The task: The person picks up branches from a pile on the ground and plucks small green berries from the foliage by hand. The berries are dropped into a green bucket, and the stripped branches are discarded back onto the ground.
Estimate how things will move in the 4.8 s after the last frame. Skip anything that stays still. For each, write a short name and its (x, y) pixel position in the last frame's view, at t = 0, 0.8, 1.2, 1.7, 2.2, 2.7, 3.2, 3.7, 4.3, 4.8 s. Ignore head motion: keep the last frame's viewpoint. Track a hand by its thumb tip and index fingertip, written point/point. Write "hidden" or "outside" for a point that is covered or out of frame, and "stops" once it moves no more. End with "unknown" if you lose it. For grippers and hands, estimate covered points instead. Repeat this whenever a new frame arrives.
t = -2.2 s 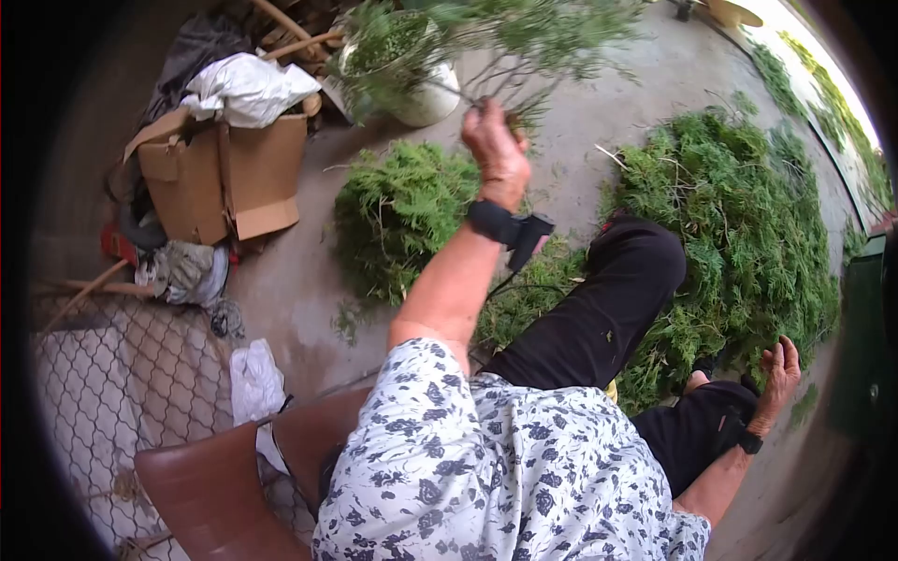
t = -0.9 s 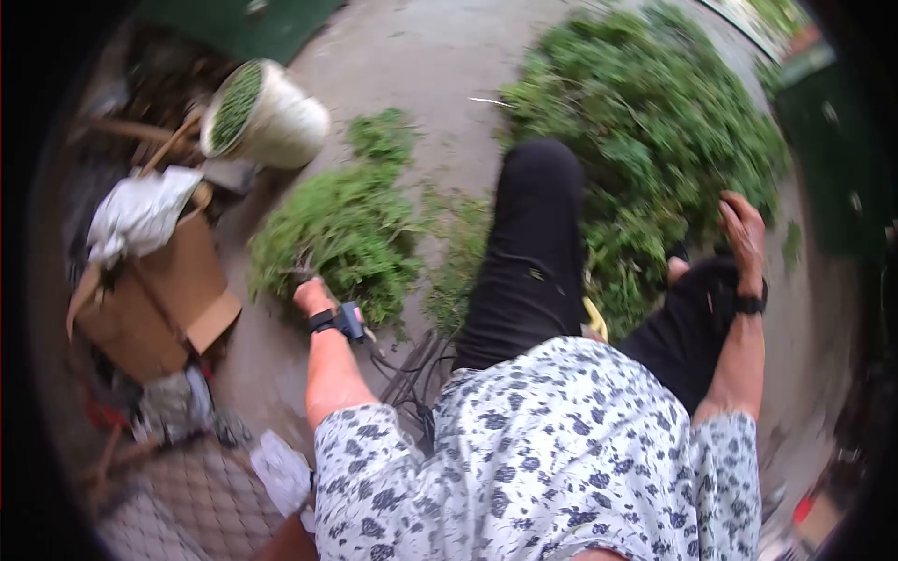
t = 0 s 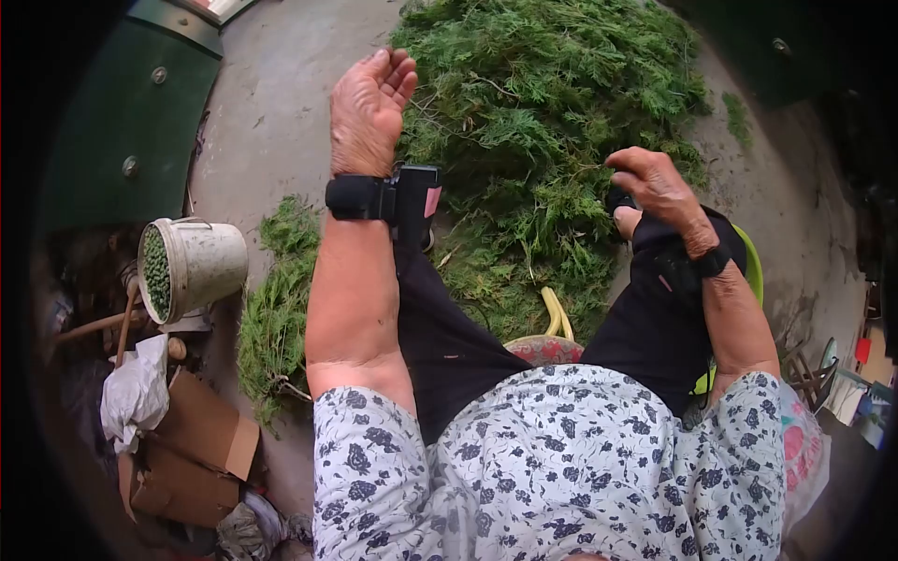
thin cypress branch: hidden (475, 118) (472, 86) (453, 95) (324, 124) (318, 119) (451, 107) (525, 144) (376, 92) (409, 86)
thick-stemmed cypress branch: hidden hidden hidden hidden (425, 122) (442, 134) (533, 114) (538, 115) (399, 90) (429, 87)
left hand: (379, 53)/(387, 53) (314, 82)/(321, 81) (390, 66)/(380, 56) (387, 52)/(398, 51) (277, 109)/(271, 107) (289, 97)/(290, 97) (412, 42)/(424, 46) (537, 93)/(535, 71) (360, 61)/(355, 61) (395, 51)/(387, 46)
right hand: (616, 177)/(611, 160) (483, 131)/(481, 121) (523, 81)/(515, 72) (513, 52)/(496, 43) (434, 129)/(434, 120) (444, 142)/(446, 115) (529, 32)/(523, 31) (554, 43)/(546, 32) (605, 166)/(605, 156) (590, 165)/(591, 166)

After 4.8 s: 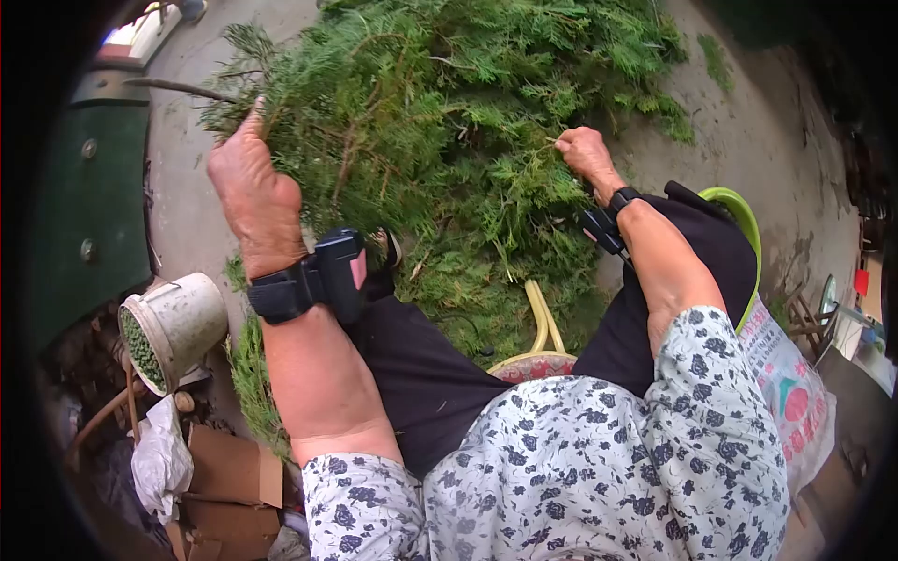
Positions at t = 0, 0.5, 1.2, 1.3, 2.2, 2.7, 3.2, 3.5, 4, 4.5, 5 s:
thin cypress branch: (316, 119) (393, 100) (254, 92) (196, 128) (215, 461) (284, 399) hidden hidden hidden hidden hidden
thick-stemmed cypress branch: (337, 119) (400, 99) (270, 89) (212, 126) (214, 453) (286, 394) hidden hidden hidden hidden hidden
small cypress sprig: hidden hidden hidden hidden hidden hidden hidden hidden (514, 191) (518, 118) (352, 109)
left hand: (272, 104)/(265, 94) (373, 77)/(370, 66) (229, 131)/(184, 134) (168, 183)/(124, 195) (238, 498)/(226, 491) (282, 445)/(290, 432) (175, 308)/(177, 297) (261, 115)/(271, 108) (350, 86)/(367, 76) (384, 93)/(380, 89) (334, 80)/(343, 79)
right hand: (556, 144)/(558, 144) (449, 112)/(436, 86) (620, 136)/(618, 98) (626, 137)/(625, 110) (526, 125)/(523, 112) (539, 142)/(534, 132) (585, 163)/(580, 151) (597, 177)/(594, 164) (515, 208)/(513, 215) (508, 149)/(500, 155) (508, 199)/(504, 203)

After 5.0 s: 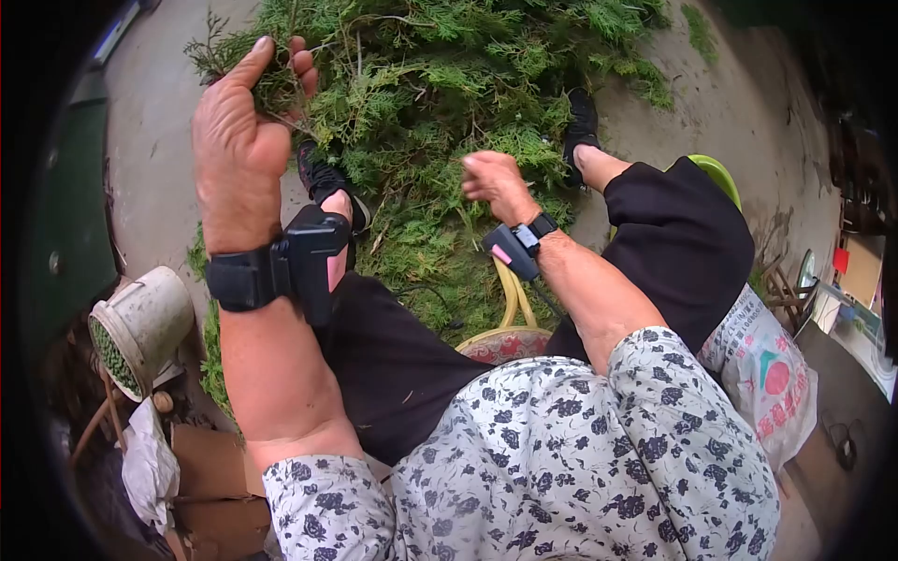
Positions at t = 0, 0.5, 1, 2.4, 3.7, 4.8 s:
small cypress sprig: (281, 70) (322, 43) (333, 41) (441, 177) (444, 288) (402, 258)
left hand: (260, 42)/(272, 41) (277, 18)/(305, 15) (304, 10)/(326, 14) (444, 189)/(437, 180) (493, 308)/(487, 299) (417, 253)/(406, 225)
right hand: (465, 159)/(462, 164) (513, 182)/(520, 170) (529, 132)/(531, 121) (477, 215)/(462, 206) (513, 323)/(513, 305) (785, 256)/(792, 242)

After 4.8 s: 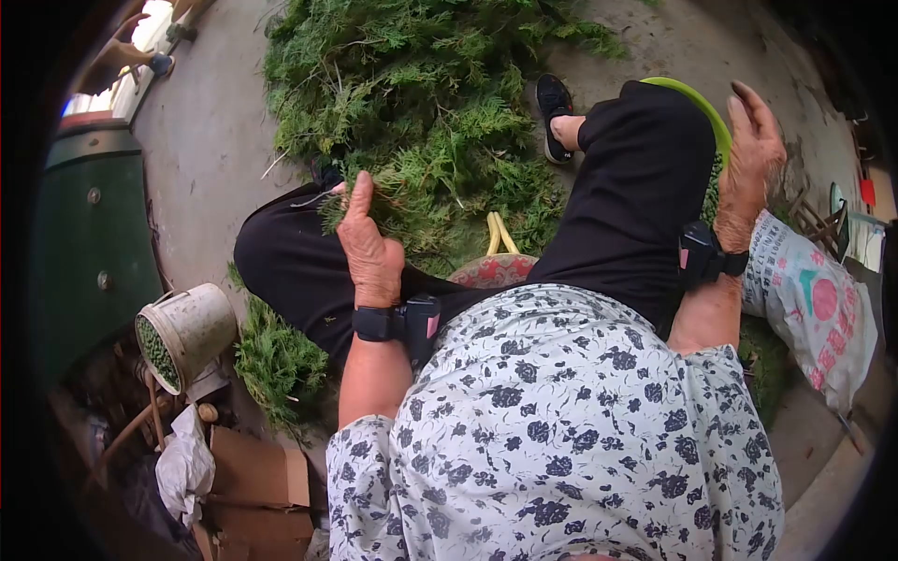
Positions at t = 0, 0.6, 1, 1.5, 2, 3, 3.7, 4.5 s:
small cypress sprig: (382, 208) (367, 203) (376, 196) (373, 191) (351, 186) (263, 240) (280, 384) hidden
long-stemmed cypress branch: hidden hidden (448, 110) (451, 115) (430, 102) (246, 221) (278, 374) hidden
left hand: (381, 188)/(372, 171) (343, 176)/(347, 170) (364, 167)/(362, 164) (372, 164)/(366, 159) (326, 173)/(332, 179) (212, 287)/(211, 244) (297, 421)/(312, 413) (212, 137)/(220, 129)
right hand: (734, 100)/(737, 87) (471, 100)/(472, 96) (449, 115)/(464, 102) (447, 114)/(453, 125) (449, 95)/(460, 102) (500, 83)/(492, 77) (463, 120)/(458, 113) (480, 116)/(479, 116)

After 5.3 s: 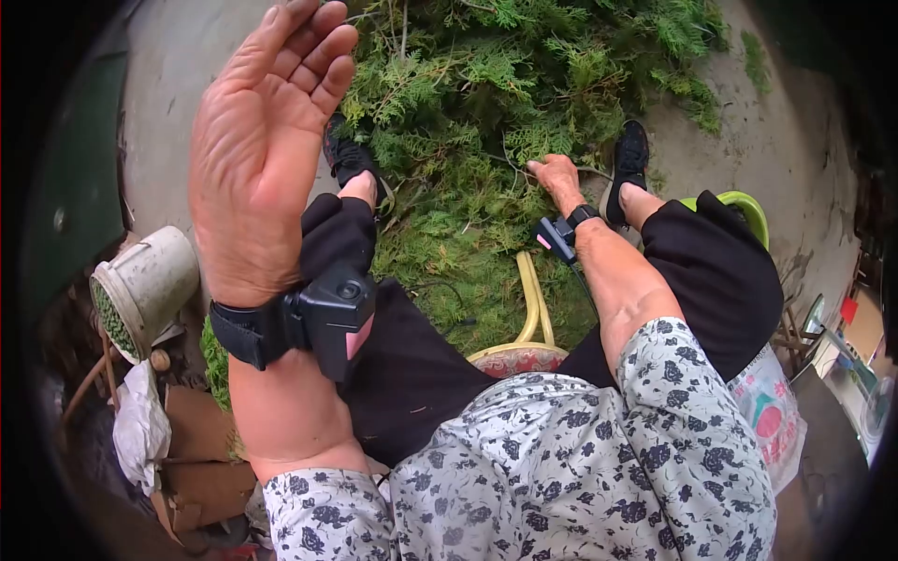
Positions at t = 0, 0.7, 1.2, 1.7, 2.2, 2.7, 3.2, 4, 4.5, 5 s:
forked cypress branch with berries: (530, 171) (529, 145) (611, 35) (556, 16) (537, 66) (546, 60) (512, 23) (460, 27) outside outside
left hand: (274, 22)/(315, 8) (326, 21)/(354, 13) (507, 88)/(489, 45) outside (426, 28)/(524, 52) (526, 75)/(552, 78) (504, 49)/(501, 17) (514, 21)/(487, 3) (495, 13)/outside (539, 44)/(495, 2)
right hand: (523, 164)/(545, 166) (584, 155)/(579, 156) (819, 118)/(767, 103) (668, 26)/(641, 6) (691, 26)/(667, 13) unknown

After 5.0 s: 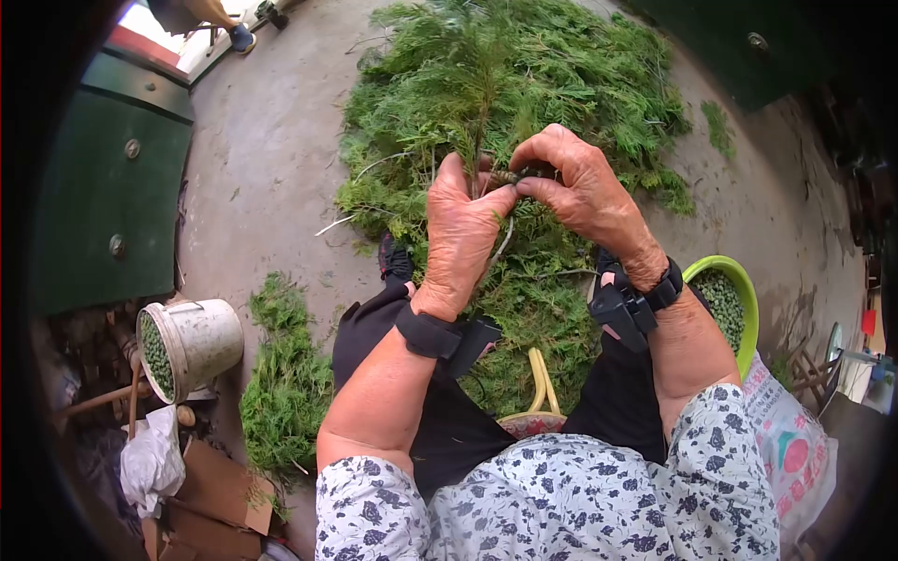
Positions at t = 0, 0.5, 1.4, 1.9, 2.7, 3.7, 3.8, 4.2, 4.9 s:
forked cypress branch with berries: (484, 154) (483, 154) (484, 154) (494, 150) (490, 157) (493, 147) (495, 146) (494, 146) (470, 139)
left hand: (519, 184)/(499, 164) (512, 186)/(498, 160) (513, 190)/(493, 157) (507, 203)/(491, 186) (505, 171)/(505, 181) (499, 179)/(484, 196) (503, 178)/(483, 200) (501, 181)/(496, 189) (491, 175)/(489, 179)
right hand: (526, 185)/(517, 159) (515, 187)/(508, 171) (548, 139)/(535, 147) (568, 125)/(550, 123) (523, 160)/(518, 160) (537, 165)/(510, 150) (536, 168)/(513, 149) (534, 181)/(511, 166) (574, 137)/(560, 121)

